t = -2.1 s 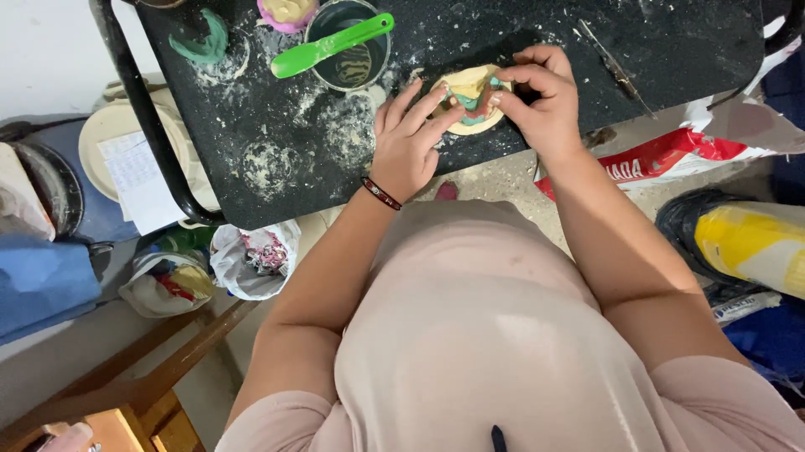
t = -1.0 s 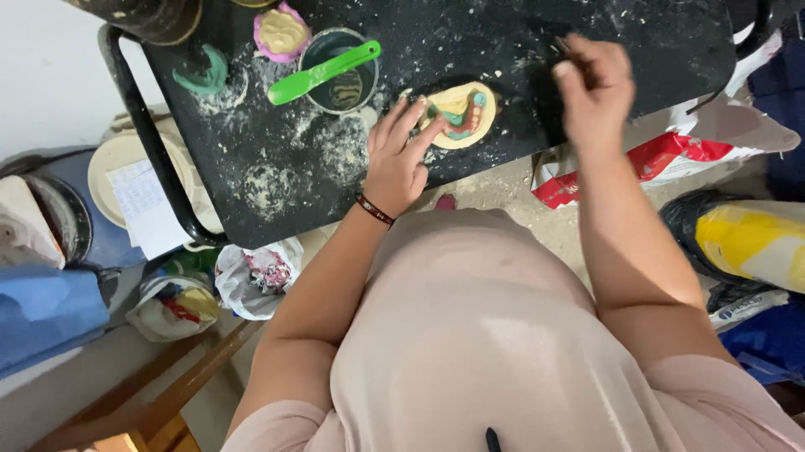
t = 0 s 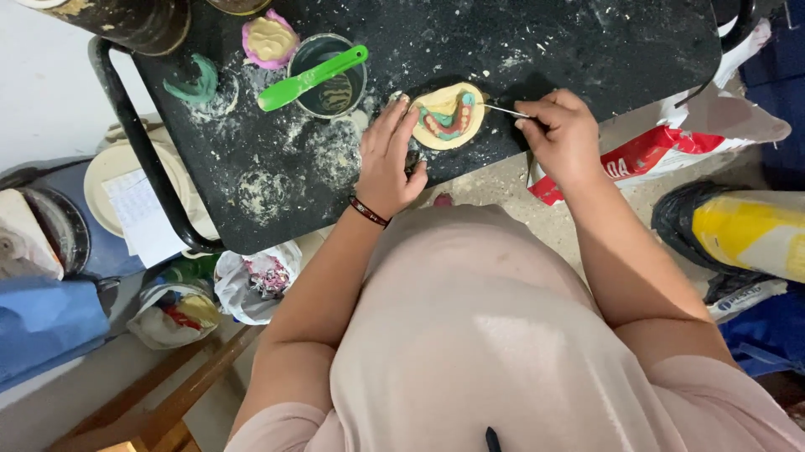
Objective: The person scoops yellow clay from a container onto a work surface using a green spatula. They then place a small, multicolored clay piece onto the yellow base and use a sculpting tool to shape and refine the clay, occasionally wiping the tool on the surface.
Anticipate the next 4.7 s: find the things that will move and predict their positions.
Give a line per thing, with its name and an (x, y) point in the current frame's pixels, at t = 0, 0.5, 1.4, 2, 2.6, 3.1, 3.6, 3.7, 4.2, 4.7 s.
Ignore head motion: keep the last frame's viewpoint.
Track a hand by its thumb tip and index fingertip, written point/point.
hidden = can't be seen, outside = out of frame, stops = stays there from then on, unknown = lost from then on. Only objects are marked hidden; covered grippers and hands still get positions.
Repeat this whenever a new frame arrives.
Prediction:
thin metal sculpting knife: (518, 116) (505, 132) (426, 149) (430, 96) (504, 143) (491, 169) (456, 170) (454, 163) (456, 158) (457, 153)
left hand: (422, 158)/(417, 110) (422, 160)/(416, 107) (338, 138)/(291, 65) (374, 108)/(332, 9) (431, 148)/(433, 76) (460, 169)/(452, 99) (412, 185)/(393, 111) (392, 185)/(354, 104) (351, 94)/(336, 7) (383, 140)/(354, 52)
right hand: (521, 121)/(517, 108) (511, 139)/(507, 128) (426, 147)/(426, 132) (453, 105)/(435, 88) (504, 146)/(506, 135) (493, 176)/(494, 168) (462, 171)/(461, 163) (458, 164)/(457, 155) (391, 115)/(382, 106) (463, 168)/(456, 157)

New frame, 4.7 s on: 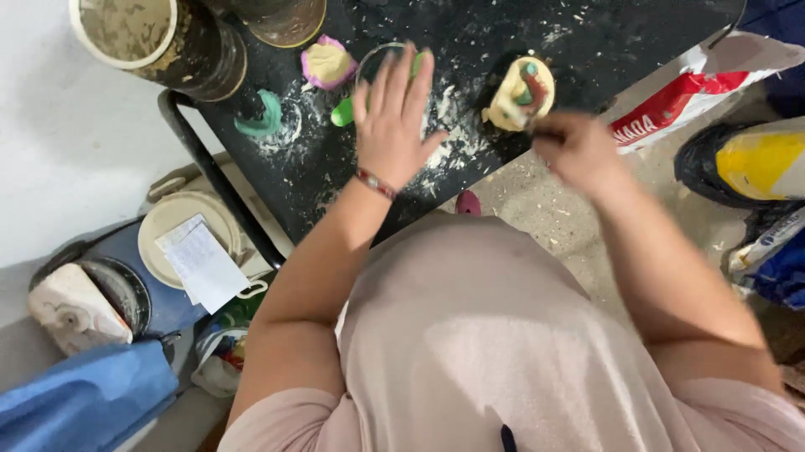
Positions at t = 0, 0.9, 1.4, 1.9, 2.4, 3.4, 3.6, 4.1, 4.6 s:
thin metal sculpting knife: (535, 128) (544, 177) (540, 171) (544, 169) (553, 163) (574, 153) (571, 153) (569, 156) (573, 149)
green plastic spatula: (345, 112) (345, 112) (345, 112) (345, 112) (345, 112) (345, 112) (345, 112) (389, 85) (383, 93)
left hand: (449, 135)/(424, 56) (504, 160)/(480, 66) (417, 142)/(428, 91) (388, 109)/(419, 109) (459, 150)/(475, 111) (448, 149)/(428, 91) (383, 127)/(417, 94) (387, 113)/(431, 115) (450, 152)/(477, 113)
right hand: (540, 142)/(527, 134) (547, 191)/(541, 180) (545, 187)/(540, 173) (548, 184)/(545, 169) (559, 176)/(555, 160) (571, 168)/(572, 161) (569, 169)/(570, 162) (567, 173)/(569, 165) (571, 167)/(571, 153)

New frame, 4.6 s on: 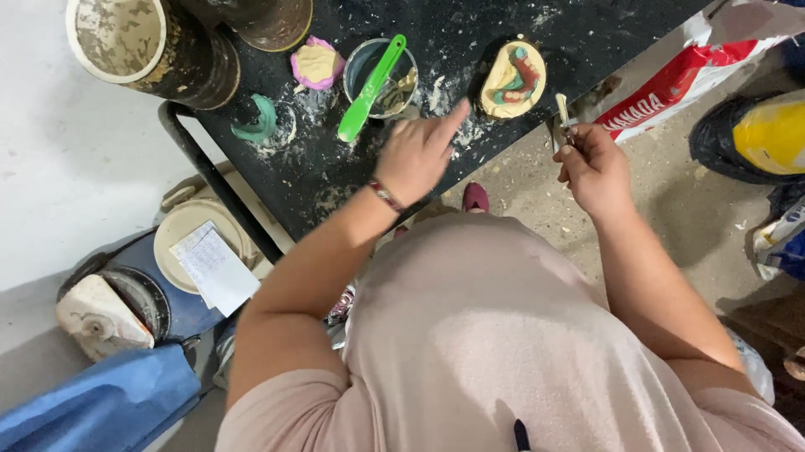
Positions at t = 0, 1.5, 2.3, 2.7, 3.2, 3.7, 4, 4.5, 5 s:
thin metal sculpting knife: (569, 131) (570, 139) (558, 145) (550, 126) (523, 130) (507, 123) (452, 92) (445, 88) (457, 95)
left hand: (444, 143)/(466, 101) (360, 123)/(407, 93) (442, 117)/(467, 103) (487, 140)/(477, 68) (468, 154)/(446, 84) (445, 164)/(406, 95) (420, 115)/(357, 28) (394, 96)/(382, 17) (415, 99)/(392, 16)
right hand: (567, 150)/(567, 135) (569, 155)/(568, 147) (560, 157)/(562, 143) (560, 135)/(554, 121) (529, 137)/(525, 128) (512, 130)/(513, 120) (465, 103)/(455, 92) (490, 117)/(470, 107) (493, 85)/(491, 91)

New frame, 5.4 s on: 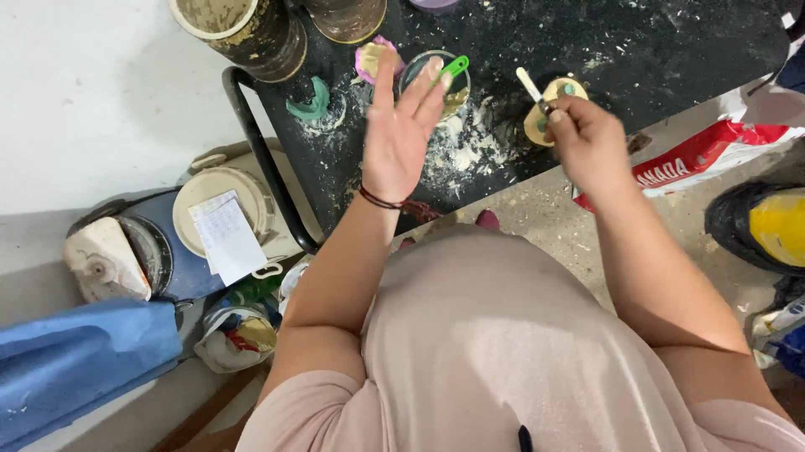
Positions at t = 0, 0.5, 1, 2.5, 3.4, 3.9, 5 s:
yellow plaster base with pink and teal denture mold: (555, 108) (555, 108) (555, 108) (555, 108) (555, 108) (563, 107) (572, 109)
thin metal sculpting knife: (543, 105) (506, 115) (501, 119) (479, 105) (628, 120) (619, 97) (604, 143)
left hand: (372, 106)/(387, 55) (356, 127)/(411, 68) (346, 123)/(401, 71) (465, 139)/(423, 38) (548, 163)/(535, 67) (548, 211)/(531, 101) (543, 140)/(559, 76)
right hand: (555, 114)/(542, 123) (524, 122)/(510, 109) (519, 125)/(508, 114) (492, 118)/(484, 105) (630, 130)/(607, 133) (625, 82)/(608, 93) (612, 152)/(610, 142)

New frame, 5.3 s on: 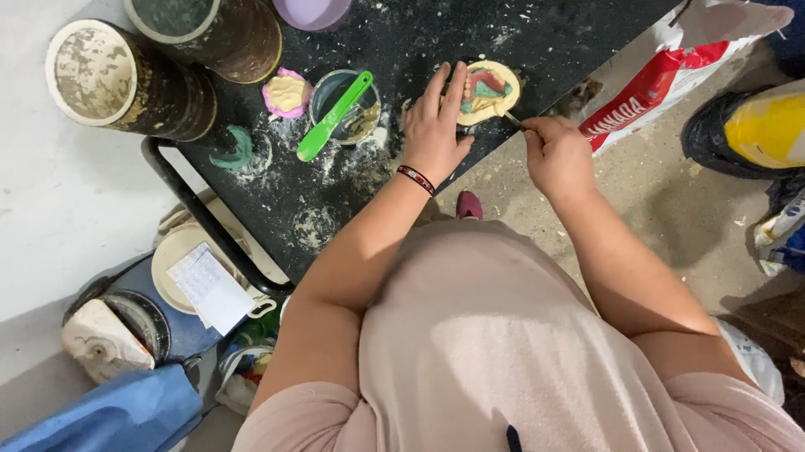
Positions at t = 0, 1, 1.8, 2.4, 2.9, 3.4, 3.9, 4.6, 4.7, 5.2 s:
thin metal sculpting knife: (518, 122) (428, 124) (498, 137) (506, 122) (524, 118) (563, 97) (544, 72) (558, 61) (560, 53) (566, 66)
left hand: (471, 136)/(462, 69) (378, 155)/(305, 70) (408, 175)/(374, 114) (429, 191)/(401, 140) (432, 193)/(405, 142) (458, 164)/(434, 110) (428, 82)/(431, 33) (439, 100)/(430, 56) (459, 103)/(432, 59) (435, 107)/(442, 105)
right hand: (531, 131)/(525, 123) (438, 131)/(430, 118) (501, 153)/(498, 134) (514, 131)/(511, 120) (533, 123)/(528, 111) (570, 98)/(554, 103) (553, 63)/(535, 77) (562, 57)/(550, 71) (562, 55)/(555, 64) (545, 65)/(547, 78)

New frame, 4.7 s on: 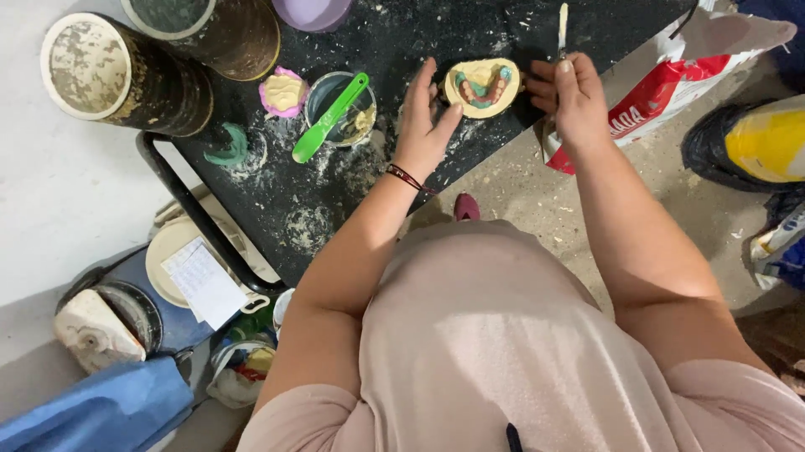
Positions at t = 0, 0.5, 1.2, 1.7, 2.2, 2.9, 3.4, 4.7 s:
thin metal sculpting knife: (561, 60) (567, 73) (570, 77) (538, 66) (521, 69) (514, 71) stops
left hand: (458, 106)/(432, 61) (434, 110)/(441, 108) (419, 104)/(410, 136) (443, 83)/(446, 99) (468, 87)/(459, 74) stops
right hand: (564, 62)/(556, 70) (546, 71)/(548, 85) (547, 81)/(548, 89) (514, 80)/(516, 70) (498, 90)/(510, 69) (502, 90)/(513, 75) (502, 91)/(513, 71) (499, 90)/(511, 64)

